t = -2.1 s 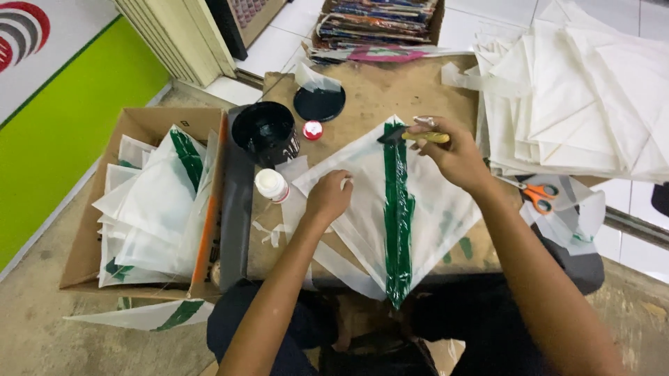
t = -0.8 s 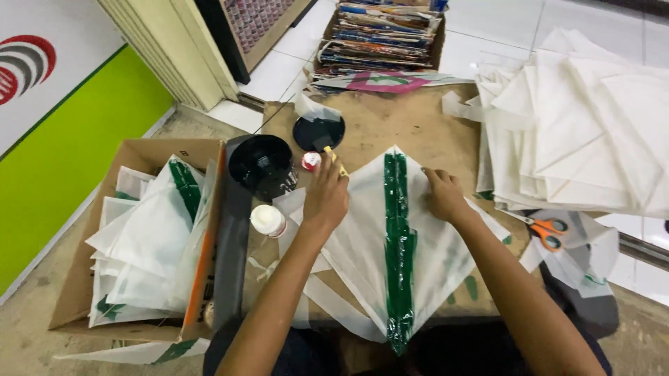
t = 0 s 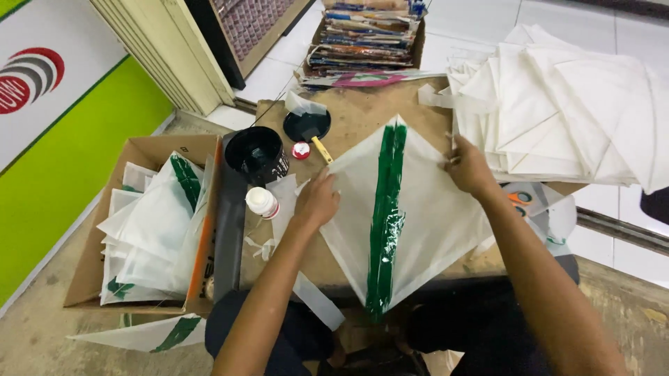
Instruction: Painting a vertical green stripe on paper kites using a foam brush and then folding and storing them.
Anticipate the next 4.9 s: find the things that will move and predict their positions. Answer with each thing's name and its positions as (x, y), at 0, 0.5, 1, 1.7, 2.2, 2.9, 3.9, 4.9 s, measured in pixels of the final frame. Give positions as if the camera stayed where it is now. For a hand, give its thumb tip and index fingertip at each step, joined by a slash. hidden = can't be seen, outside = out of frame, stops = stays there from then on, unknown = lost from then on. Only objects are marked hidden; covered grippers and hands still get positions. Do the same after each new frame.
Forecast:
white paper kite with full green stripe: (387, 211) (377, 192) (181, 239) outside outside (147, 362) (152, 355) (138, 357)
left hand: (336, 193)/(335, 179) (302, 173)/(299, 156) (58, 260)/(41, 242) outside outside/(97, 366) (137, 358)/(139, 356) (135, 350)/(148, 343) (147, 340)/(145, 327)
right hand: (440, 164)/(447, 142) (454, 155)/(463, 100) (300, 204)/(285, 135) (145, 354)/(121, 334) (169, 353)/(168, 325) (206, 345)/(205, 324) (204, 349)/(201, 328) (201, 349)/(199, 327)

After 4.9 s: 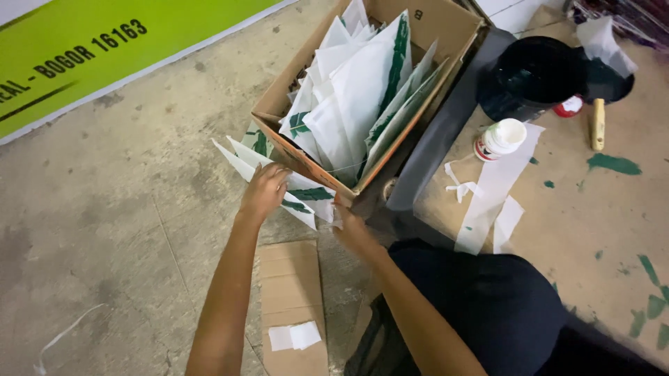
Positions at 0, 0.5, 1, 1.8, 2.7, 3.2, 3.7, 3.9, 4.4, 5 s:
white diamond paper kite: outside outside outside outside outside outside outside outside (632, 229) (634, 230)
left hand: (286, 184)/(290, 173) (326, 156)/(325, 152) (620, 189)/(625, 181) outside outside outside outside outside/(662, 202) (576, 242)/(571, 232) (564, 249)/(561, 240)
right hand: (332, 228)/(334, 206) (368, 225)/(366, 203) outside outside outside outside outside outside (614, 344)/(656, 329) (637, 337)/outside

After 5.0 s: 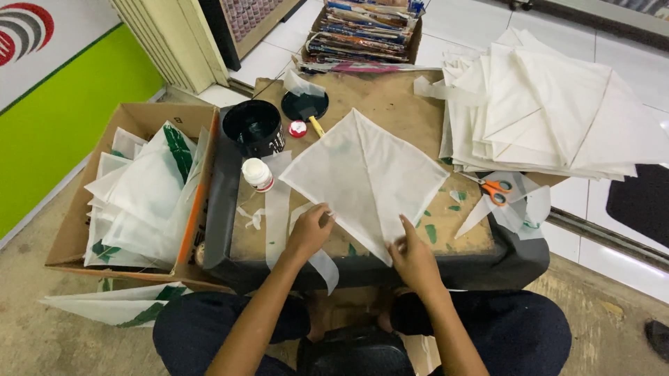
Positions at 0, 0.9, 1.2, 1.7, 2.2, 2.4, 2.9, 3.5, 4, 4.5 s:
foam brush with yellow handle: (314, 122) (314, 122) (314, 122) (314, 122) (314, 122) (315, 124) (308, 105) (253, 126) (256, 114) (255, 116)
white diamond paper kite: (366, 180) (376, 202) (373, 192) stops
left hand: (331, 217)/(331, 212) (348, 215)/(337, 192) (348, 205)/(336, 183) (348, 196)/(336, 176) (313, 150)/(309, 138) (286, 138)/(284, 128) (232, 124)/(231, 115) (221, 132)/(218, 120) (220, 128)/(217, 116) (223, 124)/(220, 113)
right hand: (386, 245)/(400, 217) (365, 230)/(372, 201) (363, 212)/(367, 186) (362, 201)/(370, 176) (337, 156)/(340, 134) (324, 147)/(329, 125) (328, 119)/(332, 96) (271, 128)/(247, 93) (273, 112)/(255, 81) (264, 104)/(260, 83)

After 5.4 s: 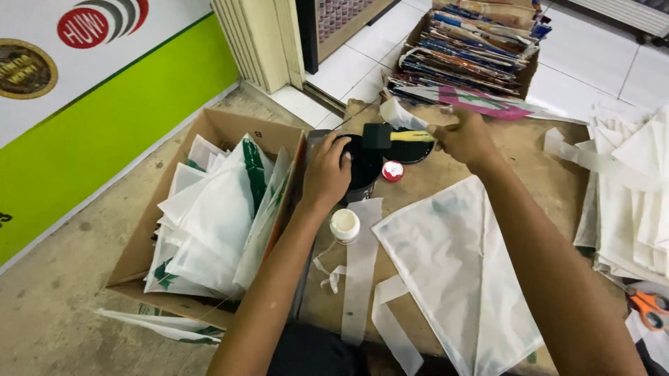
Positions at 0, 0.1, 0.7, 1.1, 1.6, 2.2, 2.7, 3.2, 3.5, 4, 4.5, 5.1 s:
foam brush with yellow handle: (398, 136) (415, 132) (426, 140) (422, 134) (426, 128) (425, 130) (427, 125) (437, 134) (438, 141) (451, 146) (515, 189) (623, 182)
left hand: (346, 155)/(349, 139) (358, 152)/(362, 136) (392, 147)/(398, 136) (391, 145)/(395, 136) (394, 146)/(394, 133) (396, 143)/(393, 130) (393, 144)/(390, 132) (402, 155)/(401, 141) (399, 156)/(398, 141) (404, 165)/(404, 152) (518, 214)/(504, 210) (615, 205)/(591, 199)
right hand: (434, 129)/(442, 110) (452, 131)/(458, 114) (433, 136)/(431, 116) (431, 130)/(428, 112) (437, 126)/(437, 101) (436, 125)/(422, 96) (437, 118)/(426, 93) (461, 131)/(464, 111) (466, 140)/(476, 123) (474, 163)/(479, 164) (516, 226)/(518, 213) (581, 232)/(569, 217)

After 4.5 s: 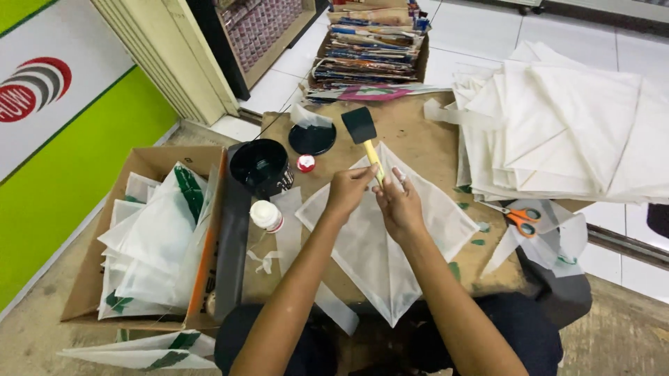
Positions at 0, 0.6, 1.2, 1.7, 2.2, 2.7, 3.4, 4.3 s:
foam brush with yellow handle: (369, 148) (420, 122) (430, 136) (436, 138) (407, 155) (386, 158) (383, 160) (381, 164)
left hand: (380, 167)/(377, 168) (428, 141)/(421, 142) (441, 152)/(440, 157) (397, 239)/(392, 219) (388, 224)/(385, 210) (369, 215)/(355, 191) stops
right hand: (386, 178)/(394, 169) (423, 168)/(417, 160) (456, 158)/(457, 138) (455, 153)/(460, 131) (406, 169)/(408, 153) (388, 178)/(389, 163) (380, 180)/(384, 164) (378, 180)/(382, 170)

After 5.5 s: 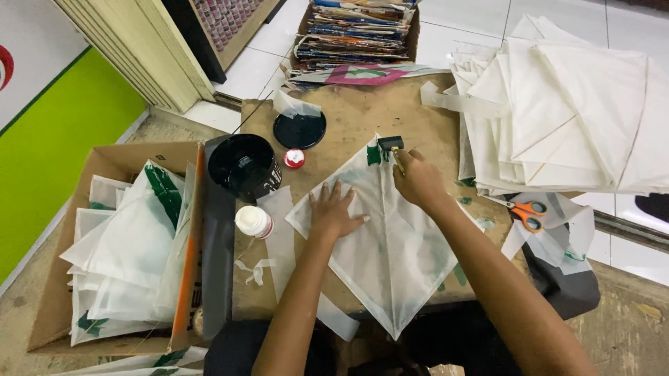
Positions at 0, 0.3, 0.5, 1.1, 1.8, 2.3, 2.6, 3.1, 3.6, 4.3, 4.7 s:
foam brush with yellow handle: (395, 153) (395, 151) (401, 142) (391, 143) (405, 139) (405, 143) (386, 153) (381, 157) (376, 154) (376, 180) (378, 204)
right hand: (396, 168)/(395, 156) (396, 166)/(397, 153) (398, 159)/(406, 144) (399, 154)/(399, 140) (411, 151)/(416, 140) (410, 147)/(412, 139) (389, 166)/(386, 155) (384, 171)/(378, 162) (379, 160)/(378, 154) (378, 191)/(375, 185) (381, 218)/(377, 208)

